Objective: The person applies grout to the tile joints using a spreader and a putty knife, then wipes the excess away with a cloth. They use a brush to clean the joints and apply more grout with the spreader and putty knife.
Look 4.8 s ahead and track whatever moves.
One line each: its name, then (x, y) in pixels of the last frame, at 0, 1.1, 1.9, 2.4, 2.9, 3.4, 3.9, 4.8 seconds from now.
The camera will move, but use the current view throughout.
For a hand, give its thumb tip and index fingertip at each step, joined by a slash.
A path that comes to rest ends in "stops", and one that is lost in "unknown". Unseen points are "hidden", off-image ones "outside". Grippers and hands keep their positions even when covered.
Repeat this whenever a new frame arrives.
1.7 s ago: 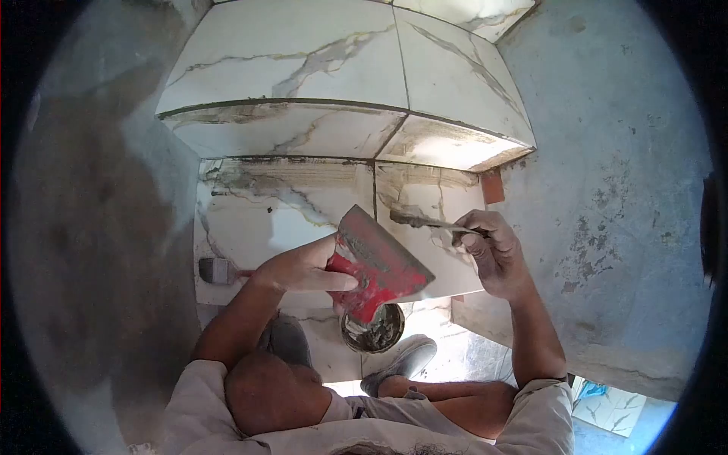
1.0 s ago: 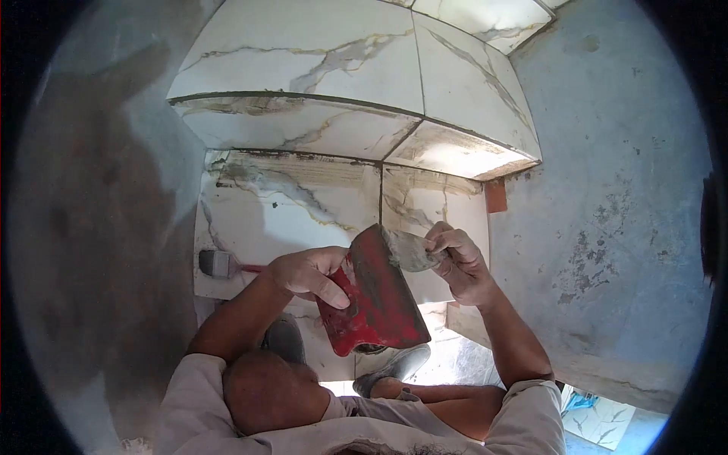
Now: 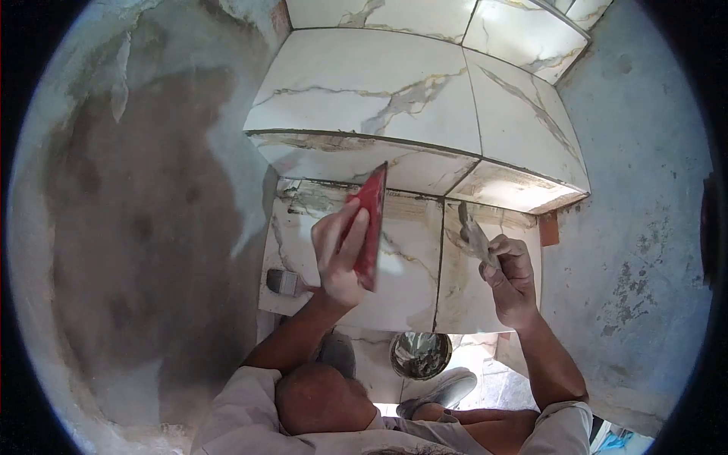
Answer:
red grout spreader: (369, 225) (364, 308) (370, 284) (377, 277) (385, 222) (334, 236) (322, 234) (297, 200)
metal putty knife: (474, 237) (410, 273) (364, 334) (434, 287) (484, 306) (432, 352) (388, 349) hidden
left hand: (365, 240)/(367, 210) (367, 300)/(373, 304) (362, 299)/(374, 304) (355, 292)/(365, 294) (366, 233)/(372, 217) (331, 244)/(341, 248) (354, 239)/(374, 236) (279, 368)/(292, 368)
right hand: (483, 270)/(491, 247) (446, 284)/(443, 268) (411, 339)/(406, 321) (463, 305)/(464, 288) (505, 307)/(498, 305) (441, 361)/(443, 360) (323, 256)/(317, 203) (291, 214)/(288, 192)

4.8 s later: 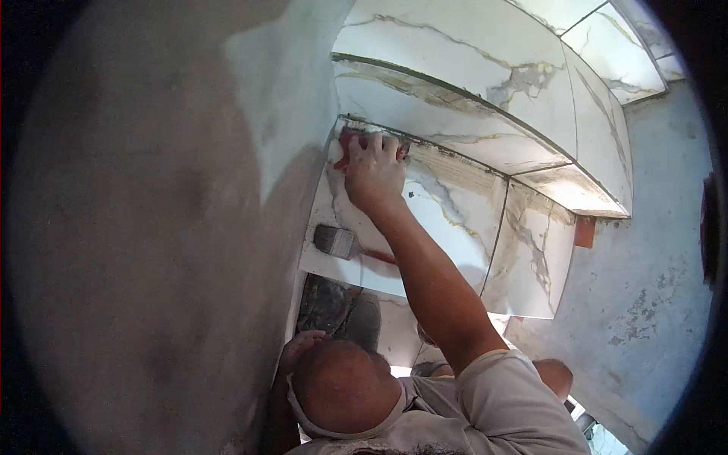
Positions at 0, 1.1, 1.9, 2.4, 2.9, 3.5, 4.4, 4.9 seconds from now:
red grout spreader: (366, 148) (386, 162) (394, 153) (377, 140) (366, 140) (376, 137) (352, 142) (357, 143)
right hand: (356, 163)/(355, 136) (386, 188)/(377, 153) (390, 174)/(389, 140) (364, 159)/(366, 129) (355, 153)/(358, 127) (370, 156)/(369, 124) (353, 155)/(353, 132) (363, 154)/(362, 133)

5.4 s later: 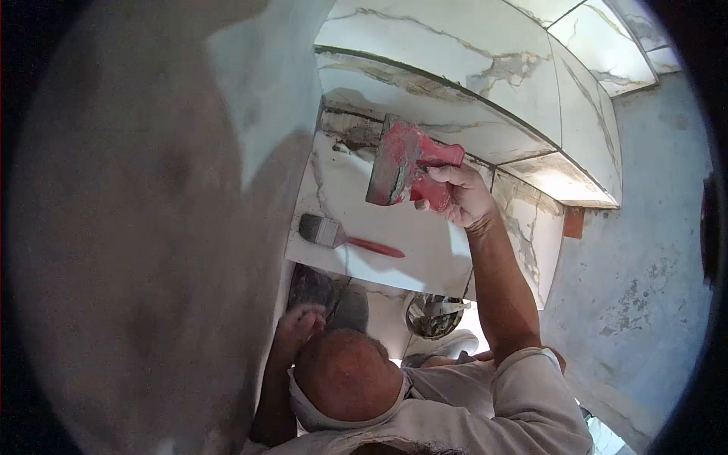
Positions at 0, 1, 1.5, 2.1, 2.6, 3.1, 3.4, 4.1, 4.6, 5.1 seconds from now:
red grout spreader: (409, 166) (435, 323) (437, 329) (449, 267) (349, 132) (342, 129) (342, 126) (339, 119) (338, 126) (335, 126)
right hand: (433, 164)/(418, 154) (443, 325)/(440, 325) (436, 327)/(435, 325) (447, 289)/(435, 250) (331, 148)/(340, 120) (324, 145)/(335, 118) (328, 145)/(337, 120) (329, 137)/(334, 118) stops

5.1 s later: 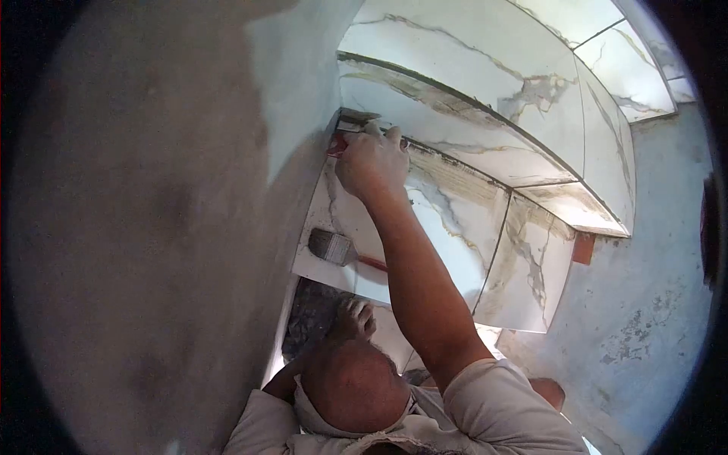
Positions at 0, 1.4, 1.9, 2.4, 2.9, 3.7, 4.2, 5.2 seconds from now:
red grout spreader: (353, 139) (368, 136) (354, 138) (361, 143) (353, 130) (387, 155) (395, 147) (426, 204)
right hand: (348, 147)/(353, 135) (350, 160)/(358, 132) (346, 149)/(348, 131) (354, 151)/(359, 140) (343, 147)/(350, 132) (381, 171)/(381, 144) (391, 155)/(393, 145) (433, 211)/(439, 202)

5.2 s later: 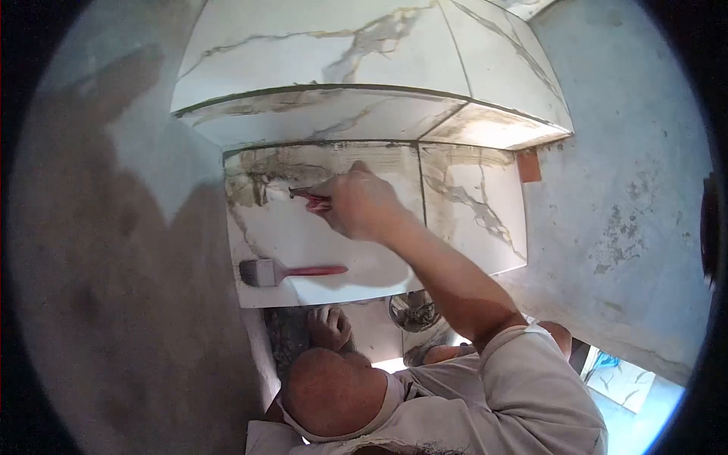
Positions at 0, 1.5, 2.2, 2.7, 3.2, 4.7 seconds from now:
red grout spreader: (316, 200) (622, 313) (621, 312) (630, 311) (644, 351) (460, 324)
dark grey cloth: (289, 332) (289, 332) (289, 332) (289, 332) (289, 332) (304, 328)
left hand: (346, 316)/(339, 306) (372, 307)/(368, 301) (376, 300)/(374, 292) (351, 345)/(349, 337) (388, 425)/(384, 417) (333, 299)/(332, 285)
right hand: (324, 203)/(331, 191) (638, 308)/(627, 299) (637, 314)/(628, 297) (641, 319)/(632, 302) (656, 357)/(651, 336) (470, 328)/(463, 313)

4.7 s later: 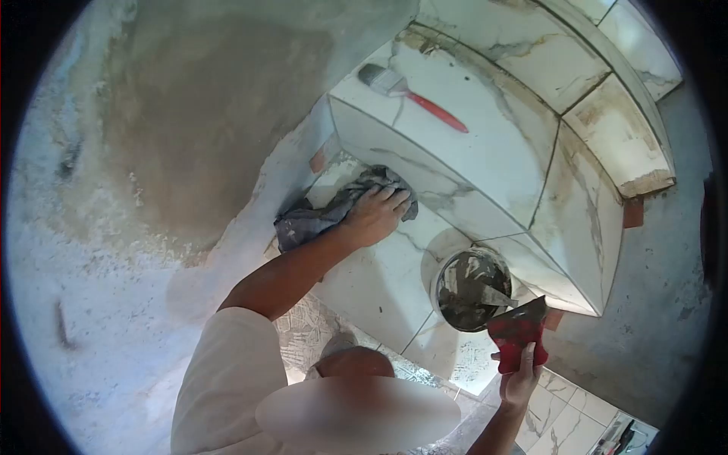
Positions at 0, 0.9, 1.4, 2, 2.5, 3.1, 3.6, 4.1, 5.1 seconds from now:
red grout spreader: (519, 333) (514, 377) (522, 373) (540, 394) (526, 385) (528, 382) (531, 388) (522, 383) (519, 392)
red-handled paintbrush: (403, 90) (403, 90) (403, 90) (337, 221) (352, 193) (346, 162) (327, 172) (285, 243) (275, 260)
dark grey cloth: (339, 210) (269, 354) (298, 340) stops
left hand: (393, 212)/(406, 196) (263, 338)/(260, 320) (394, 183)/(412, 169) (350, 216)/(354, 217) (347, 190)/(355, 183) (344, 169)/(350, 167) (329, 184)/(330, 183) (292, 247)/(293, 243) (286, 255)/(287, 252)
right hand: (532, 341)/(528, 321) (527, 382)/(526, 362) (537, 385)/(538, 360) (552, 407)/(552, 387) (537, 397)/(538, 378) (539, 393)/(540, 373) (542, 401)/(543, 380) (535, 397)/(536, 375) (531, 404)/(533, 382)

